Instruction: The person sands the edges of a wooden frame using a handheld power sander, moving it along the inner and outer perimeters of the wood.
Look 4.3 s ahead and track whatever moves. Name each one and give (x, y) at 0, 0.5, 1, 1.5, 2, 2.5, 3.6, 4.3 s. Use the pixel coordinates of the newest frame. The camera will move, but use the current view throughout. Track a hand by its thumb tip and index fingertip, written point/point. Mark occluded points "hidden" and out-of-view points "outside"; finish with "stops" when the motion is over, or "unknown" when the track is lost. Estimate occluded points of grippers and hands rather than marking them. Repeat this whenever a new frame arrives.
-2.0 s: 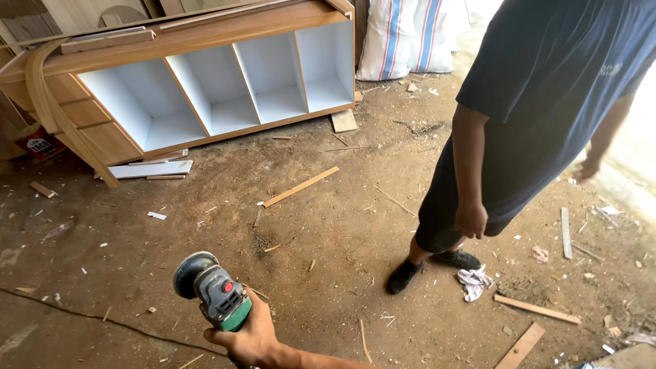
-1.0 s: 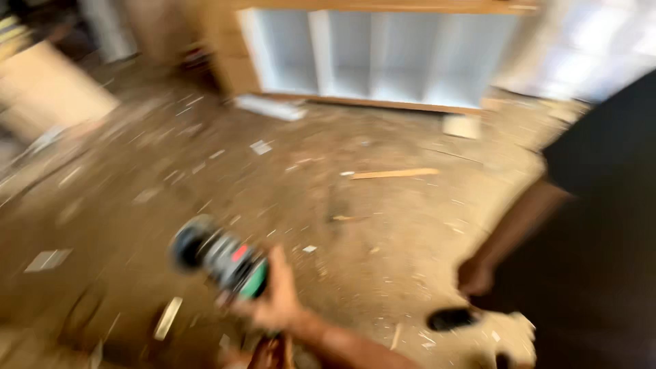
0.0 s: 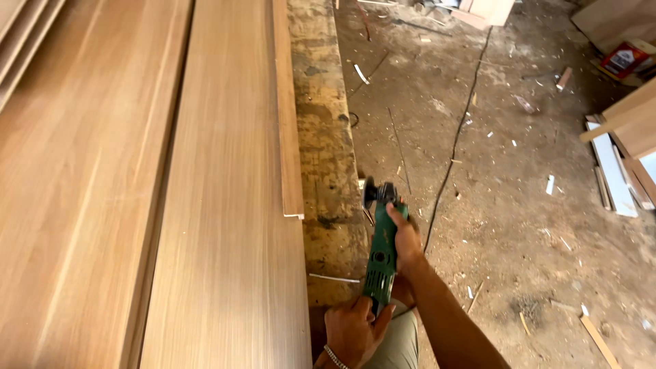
green handheld power sander: (382, 244) (381, 222) (349, 261) (342, 258) (339, 241) (339, 230) (334, 213) (365, 239)
left hand: (392, 305)/(368, 317) (293, 216)/(295, 226) (293, 176)/(287, 192) (292, 178)/(287, 193) (293, 179)/(287, 193) (293, 178)/(287, 193) (293, 181)/(285, 198) (300, 186)/(272, 180)
right hand: (388, 207)/(390, 214) (375, 189)/(384, 194) (347, 219)/(332, 241) (335, 218)/(324, 243) (331, 206)/(323, 228) (330, 192)/(322, 215) (326, 179)/(320, 200) (367, 208)/(357, 222)

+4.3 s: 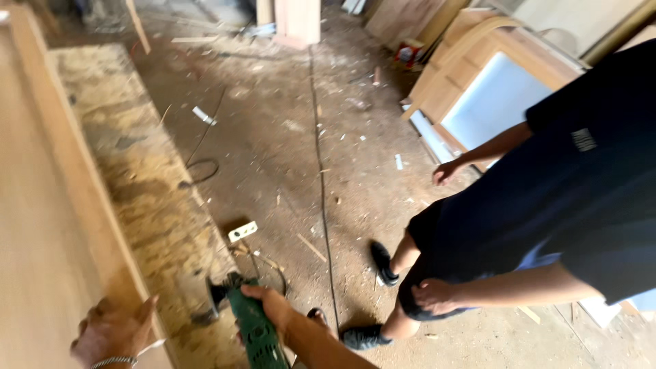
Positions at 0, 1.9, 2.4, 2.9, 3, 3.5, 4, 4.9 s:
green handheld power sander: (253, 324) (285, 283) (273, 274) (276, 288) (275, 287) (268, 286) (262, 288) (228, 299)
right hand: (243, 289)/(239, 308) (278, 257)/(278, 271) (267, 250)/(266, 264) (268, 259)/(268, 276) (267, 258)/(267, 275) (256, 251)/(253, 271) (247, 252)/(246, 272) (200, 271)/(203, 294)

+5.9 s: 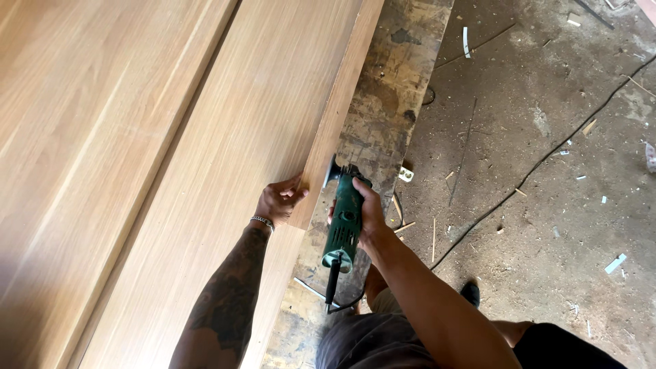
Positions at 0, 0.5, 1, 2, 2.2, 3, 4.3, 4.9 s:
green handheld power sander: (345, 215) (352, 189) (365, 153) (378, 107) (381, 97) (421, 170) (384, 87) (394, 54)
left hand: (309, 189)/(304, 170) (308, 190)/(303, 172) (306, 194)/(302, 177) (303, 199)/(300, 181) (305, 199)/(302, 182) (314, 189)/(292, 163) (335, 126)/(317, 144) (332, 131)/(320, 146)
right hand: (351, 180)/(337, 195) (361, 153)/(349, 171) (372, 121)/(360, 138) (387, 76)/(374, 93) (390, 63)/(378, 80) (429, 137)/(415, 148) (388, 53)/(380, 74) (397, 19)/(388, 35)

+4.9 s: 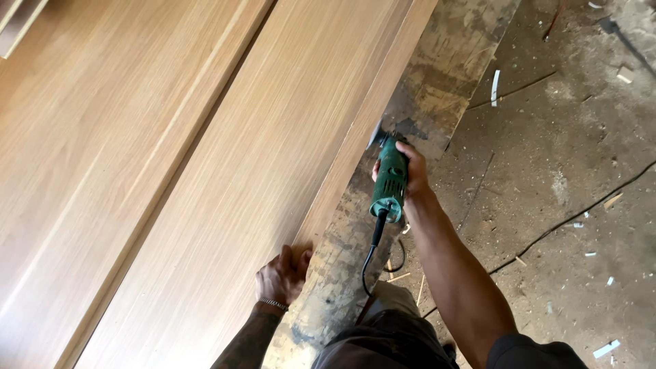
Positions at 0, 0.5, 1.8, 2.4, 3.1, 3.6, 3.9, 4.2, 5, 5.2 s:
green handheld power sander: (390, 174) (411, 133) (462, 208) (424, 171) (422, 121) (420, 117) (424, 107) (430, 90) (471, 87) (475, 105)
left hand: (308, 254)/(294, 262) (307, 256)/(294, 264) (370, 152)/(352, 122) (366, 120)/(356, 121) (366, 118)/(353, 135) (366, 119)/(353, 137) (366, 121)/(354, 139) (367, 122)/(353, 138) (395, 100)/(373, 81) (390, 103)/(378, 86)
right hand: (397, 142)/(388, 148) (418, 101)/(406, 107) (475, 165)/(452, 174) (434, 134)/(417, 145) (425, 82)/(409, 102) (426, 77)/(413, 99) (432, 67)/(419, 89) (437, 51)/(425, 71) (489, 43)/(467, 65) (491, 64)/(472, 83)

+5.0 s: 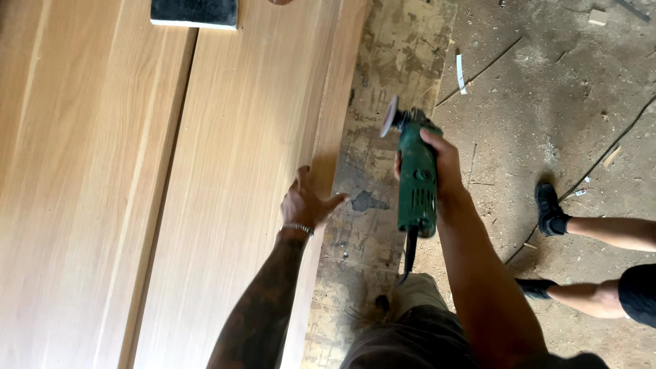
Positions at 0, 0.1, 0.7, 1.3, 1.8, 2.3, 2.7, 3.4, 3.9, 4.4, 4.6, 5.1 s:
green handheld power sander: (416, 172) (425, 192) (404, 197) (378, 206) (384, 153) (392, 120) (397, 91) (404, 55) (409, 29) outside outside (413, 2)
left hand: (339, 197)/(311, 178) (336, 196)/(319, 178) (333, 184)/(322, 185) (328, 173)/(323, 192) (329, 178)/(323, 192) (331, 181)/(323, 195) (332, 182)/(322, 197) (325, 184)/(323, 196) stops
right hand: (421, 126)/(406, 142) (430, 148)/(417, 160) (405, 155)/(397, 167) (373, 165)/(363, 178) (383, 114)/(375, 130) (389, 80)/(384, 96) (396, 48)/(390, 66) (402, 15)/(390, 30) outside/(400, 3) outside outside outside

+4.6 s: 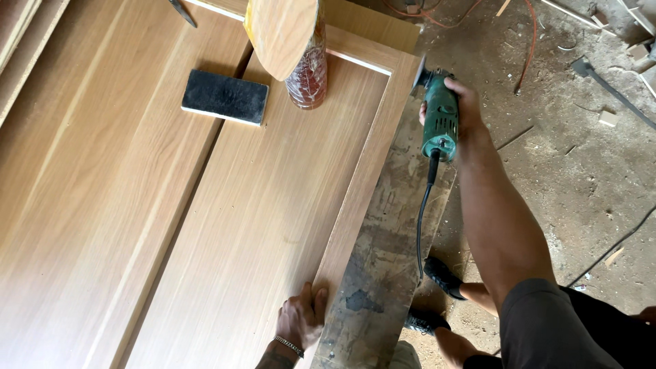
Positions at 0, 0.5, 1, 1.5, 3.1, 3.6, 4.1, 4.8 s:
green handheld power sander: (440, 114) (432, 128) (434, 124) (429, 299) (554, 352) (637, 319) (620, 260) (589, 351)
left hand: (322, 290)/(317, 297) (321, 290)/(314, 295) (317, 289)/(312, 297) (348, 310)/(310, 278) (313, 293)/(292, 258) unknown
right hand: (444, 81)/(426, 94) (435, 98)/(426, 100) (439, 95)/(430, 92) (435, 265)/(413, 262) (580, 354)/(545, 309) outside/(629, 282) outside/(623, 218) (598, 331)/(569, 316)

